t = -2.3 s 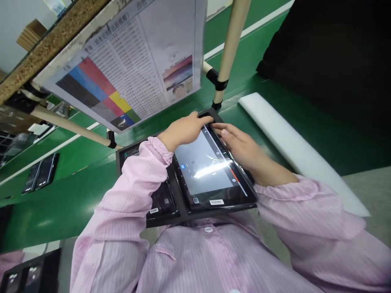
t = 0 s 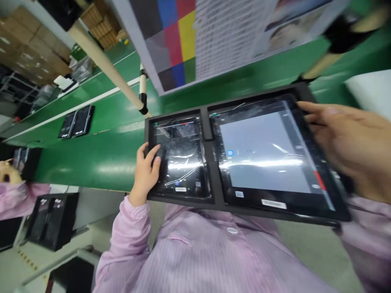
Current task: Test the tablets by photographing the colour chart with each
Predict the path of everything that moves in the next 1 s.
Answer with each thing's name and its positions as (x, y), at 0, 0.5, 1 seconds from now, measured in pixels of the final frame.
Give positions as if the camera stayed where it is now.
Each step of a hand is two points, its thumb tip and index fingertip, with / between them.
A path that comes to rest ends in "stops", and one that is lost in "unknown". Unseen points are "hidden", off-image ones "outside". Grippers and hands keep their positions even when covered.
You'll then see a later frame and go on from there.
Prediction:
left hand: (157, 157)/(158, 146) (169, 165)/(169, 151) (168, 165)/(167, 150)

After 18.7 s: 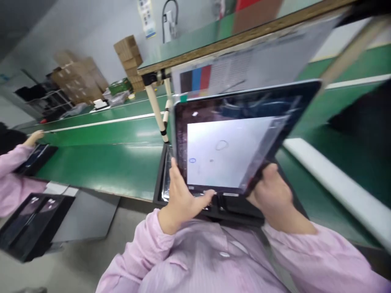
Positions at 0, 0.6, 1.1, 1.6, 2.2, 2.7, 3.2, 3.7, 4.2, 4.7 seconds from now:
black tablet with two white labels: (232, 145) (230, 145) (230, 146) (225, 149) (226, 147) (226, 146) (227, 147) stops

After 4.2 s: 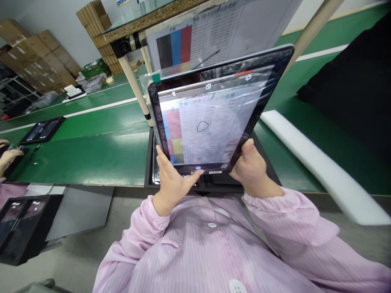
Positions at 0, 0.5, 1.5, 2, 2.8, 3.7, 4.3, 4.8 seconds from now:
black tablet with two white labels: (211, 120) (210, 120) (211, 119) (211, 119) (208, 121) (235, 146) (238, 151) (238, 151)
black tablet with two white labels: (156, 163) (156, 163) (156, 163) (156, 163) (156, 163) (156, 163) (156, 163) (181, 152)
left hand: (203, 170)/(157, 146) (203, 170)/(157, 147) (200, 172)/(165, 158) (199, 172)/(164, 158) (182, 168)/(148, 149) (203, 148)/(194, 140) (172, 166)/(162, 151) (151, 160)/(147, 156)

